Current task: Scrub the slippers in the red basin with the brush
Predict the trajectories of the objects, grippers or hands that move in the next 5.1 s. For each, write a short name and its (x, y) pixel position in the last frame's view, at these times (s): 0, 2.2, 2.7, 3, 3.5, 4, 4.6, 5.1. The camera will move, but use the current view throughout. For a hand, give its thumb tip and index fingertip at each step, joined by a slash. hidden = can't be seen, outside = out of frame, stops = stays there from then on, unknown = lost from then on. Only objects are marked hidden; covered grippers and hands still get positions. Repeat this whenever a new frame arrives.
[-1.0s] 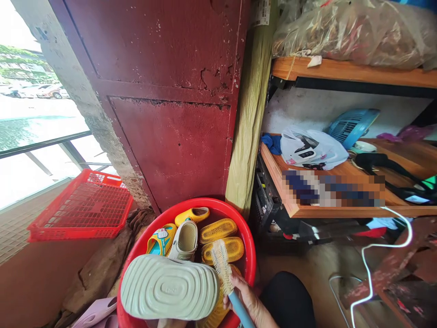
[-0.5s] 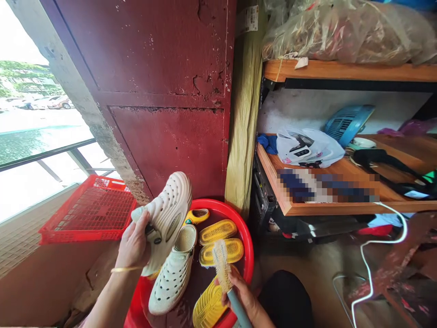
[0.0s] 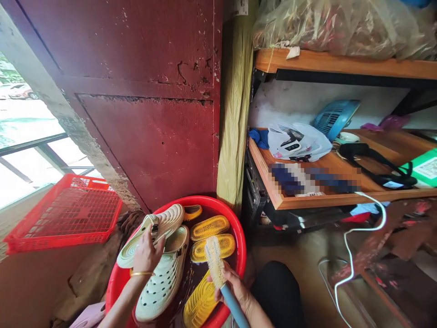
scrub brush with blue handle: (221, 281) hidden (185, 291) (182, 297) (199, 283) (197, 311) (170, 276) (190, 274)
off-white clog: (163, 276) (171, 282) (159, 292) (161, 291) (169, 292) (152, 290) (136, 283) hidden
left hand: (166, 239)/(161, 230) (172, 262)/(167, 261) (151, 278)/(148, 273) (147, 280)/(149, 274) (150, 289)/(157, 267) (123, 282)/(134, 273) (102, 295)/(114, 280) unknown

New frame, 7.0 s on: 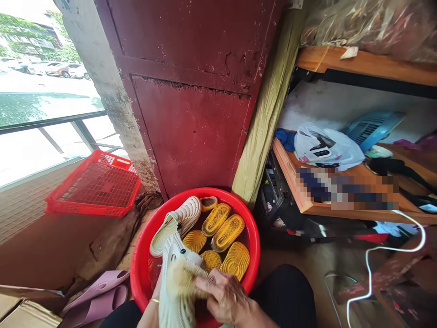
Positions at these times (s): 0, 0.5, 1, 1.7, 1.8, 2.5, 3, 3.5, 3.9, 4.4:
scrub brush with blue handle: (197, 281) (221, 288) (232, 271) (236, 278) (234, 278) (239, 279) stops
off-white clog: hidden (180, 272) (173, 230) (185, 267) (185, 267) (184, 251) (183, 259) stops
yellow clog: (208, 264) (208, 264) (208, 264) (208, 264) (208, 264) (208, 264) (214, 265) (215, 268) (214, 271) (207, 271)
right hand: (216, 297)/(199, 279) (213, 315)/(220, 277) (228, 278)/(230, 262) (232, 274)/(235, 265) (232, 275)/(235, 265) (239, 270)/(237, 264) (241, 269)/(238, 264) (240, 270)/(238, 264) (238, 270)/(238, 264) (235, 269)/(234, 266)

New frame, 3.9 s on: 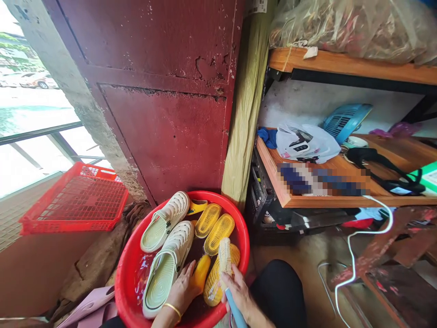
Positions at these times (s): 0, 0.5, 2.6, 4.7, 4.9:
scrub brush with blue handle: (227, 281) (227, 282) (226, 246) (221, 248) (219, 245)
yellow clog: (199, 275) (188, 276) (200, 268) (200, 264) (201, 257)
left hand: (194, 289)/(197, 265) (186, 270)/(187, 258) (193, 273)/(197, 260) (203, 276)/(193, 259) (200, 276)/(196, 261)
right hand: (224, 270)/(227, 265) (221, 270)/(222, 267) (223, 251)/(219, 241) (222, 253)/(218, 242) (220, 253)/(215, 243)

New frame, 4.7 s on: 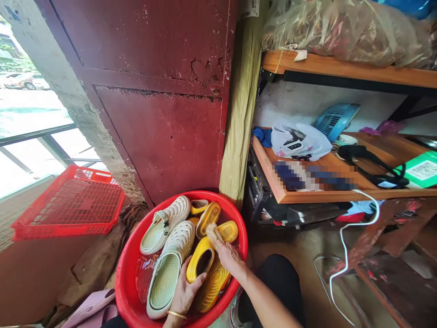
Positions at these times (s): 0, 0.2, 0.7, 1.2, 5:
scrub brush with blue handle: (221, 246) (219, 242) (213, 249) (212, 259) (225, 236)
yellow clog: (201, 260) (203, 253) (202, 253) (201, 253) (211, 253)
left hand: (204, 273)/(194, 256) (201, 272)/(196, 259) (197, 272)/(195, 258) (198, 268)/(193, 253) (203, 250)/(203, 238)
right hand: (222, 251)/(218, 240) (220, 250)/(215, 241) (217, 262)/(209, 251) (216, 269)/(208, 256) (213, 240)/(219, 242)

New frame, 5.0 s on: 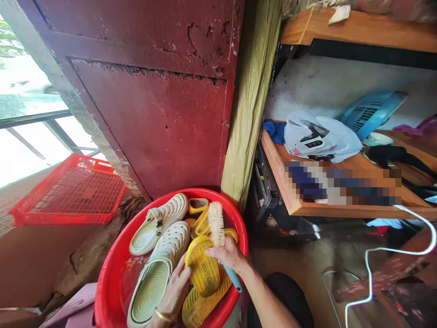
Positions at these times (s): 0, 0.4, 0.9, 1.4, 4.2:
scrub brush with blue handle: (221, 246) (226, 246) (218, 247) (235, 258) (207, 274)
yellow clog: (203, 265) (193, 261) (196, 262) (194, 262) (164, 252)
left hand: (194, 262)/(196, 245) (193, 272)/(191, 252) (190, 277)/(195, 253) (194, 272)/(196, 254) (164, 247)/(166, 244)
right hand: (206, 251)/(214, 252) (221, 256)/(222, 231) (219, 255)/(212, 238) (233, 262)/(220, 248) (186, 279)/(181, 276)

